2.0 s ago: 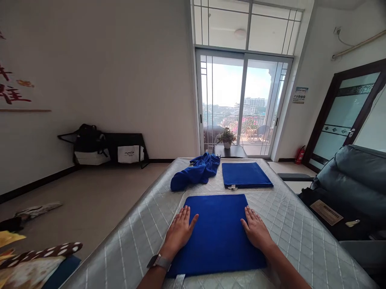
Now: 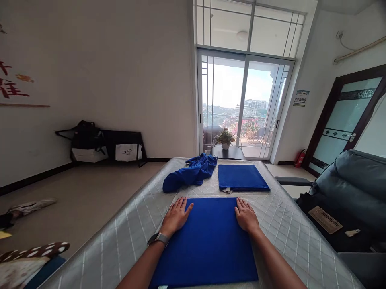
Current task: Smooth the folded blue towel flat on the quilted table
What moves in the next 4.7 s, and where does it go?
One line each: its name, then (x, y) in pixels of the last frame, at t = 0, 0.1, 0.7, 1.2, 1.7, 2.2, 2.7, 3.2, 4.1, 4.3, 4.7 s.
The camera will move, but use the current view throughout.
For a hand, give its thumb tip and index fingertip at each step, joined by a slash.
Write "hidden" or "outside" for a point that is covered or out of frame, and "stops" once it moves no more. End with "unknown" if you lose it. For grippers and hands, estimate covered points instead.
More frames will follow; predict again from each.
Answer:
left hand: (193, 207)/(188, 199) (189, 207)/(185, 200) (190, 206)/(183, 199) (191, 206)/(186, 198) (235, 235)/(234, 218) (182, 230)/(179, 216) (183, 230)/(176, 216) (184, 231)/(178, 214) (191, 243)/(186, 224) (182, 245)/(177, 226) (181, 246)/(179, 227)
right hand: (236, 208)/(237, 199) (236, 208)/(237, 199) (236, 212)/(236, 201) (234, 224)/(238, 211) (235, 225)/(238, 212) (235, 224)/(238, 212) (235, 226)/(239, 213) (235, 238)/(239, 222) (236, 238)/(239, 222) (235, 238)/(239, 222) (236, 246)/(240, 229)

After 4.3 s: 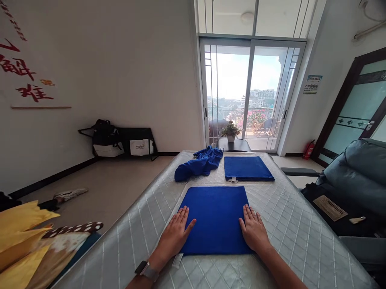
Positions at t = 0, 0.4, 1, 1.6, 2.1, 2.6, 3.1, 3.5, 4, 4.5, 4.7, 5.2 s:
left hand: (194, 224)/(189, 210) (193, 225)/(190, 210) (230, 233)/(227, 214) (213, 229)/(211, 212) (190, 237)/(190, 219) (191, 238)/(189, 219) (193, 228)/(191, 213) (244, 216)/(240, 203) (198, 209)/(193, 198) (196, 208)/(188, 198) stops
right hand: (240, 221)/(244, 208) (241, 227)/(244, 213) (242, 233)/(245, 217) (242, 232)/(246, 217) (241, 232)/(245, 217) (239, 219)/(243, 207) unknown

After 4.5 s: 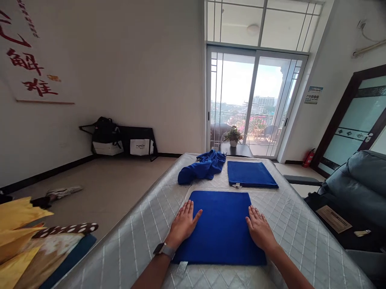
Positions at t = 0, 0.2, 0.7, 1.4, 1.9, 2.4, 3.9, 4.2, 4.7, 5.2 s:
left hand: (201, 213)/(192, 202) (201, 213)/(192, 202) (200, 215)/(194, 203) (239, 214)/(234, 202) (235, 204)/(230, 195) (207, 202)/(203, 193) (239, 206)/(238, 197) (248, 208)/(248, 200) (214, 206)/(210, 196) (205, 206)/(201, 196)
right hand: (247, 219)/(249, 208) (245, 212)/(247, 202) (244, 201)/(245, 194) (244, 201)/(245, 193) (244, 201)/(245, 193) (244, 201)/(245, 193) (245, 213)/(246, 202) stops

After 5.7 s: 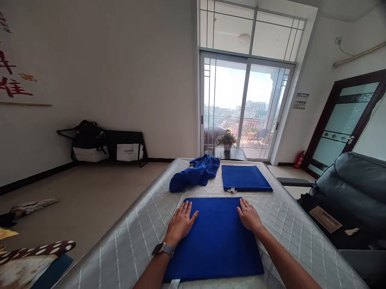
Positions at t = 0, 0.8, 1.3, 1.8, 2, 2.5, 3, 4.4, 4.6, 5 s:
left hand: (197, 214)/(190, 203) (195, 215)/(191, 204) (217, 208)/(209, 200) (233, 207)/(227, 198) (216, 207)/(209, 198) (198, 206)/(190, 198) (199, 206)/(190, 199) (225, 216)/(225, 205) (211, 217)/(212, 206) (193, 218)/(189, 207)
right hand: (238, 209)/(240, 200) (238, 206)/(240, 197) (239, 206)/(241, 198) (239, 207)/(240, 198) (239, 206)/(240, 198) (239, 207)/(240, 198) (238, 212)/(240, 201) (239, 219)/(242, 208) stops

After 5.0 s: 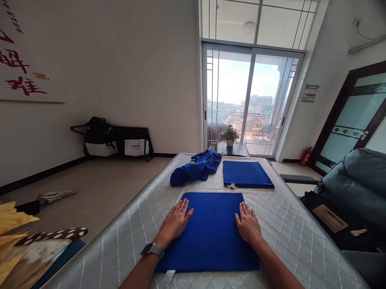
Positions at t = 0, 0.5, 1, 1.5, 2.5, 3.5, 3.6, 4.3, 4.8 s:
left hand: (191, 213)/(188, 202) (191, 212)/(188, 201) (191, 213)/(188, 202) (191, 213)/(188, 202) (193, 232)/(190, 215) (187, 235)/(187, 218) (186, 236)/(188, 221) (241, 259)/(242, 233) (179, 256)/(182, 232)
right hand: (236, 215)/(240, 204) (237, 216)/(241, 204) (235, 226)/(240, 213) (237, 226)/(241, 213) (238, 227)/(241, 214) (238, 244)/(243, 227) (239, 247)/(243, 229) stops

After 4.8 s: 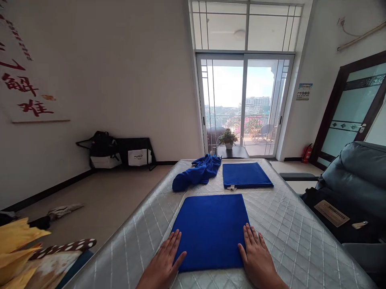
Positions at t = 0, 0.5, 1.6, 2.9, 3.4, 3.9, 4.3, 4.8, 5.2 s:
left hand: (182, 256)/(184, 234) (183, 256)/(181, 233) (232, 221)/(229, 208) (195, 216)/(188, 206) (196, 211)/(186, 203) (241, 204)/(239, 198) (212, 203)/(207, 196) (196, 204)/(188, 198) (196, 204)/(188, 198)
right hand: (238, 245)/(243, 228) (235, 230)/(240, 216) (238, 221)/(241, 209) (235, 205)/(239, 196) (237, 204)/(240, 195) (240, 206)/(239, 196) unknown

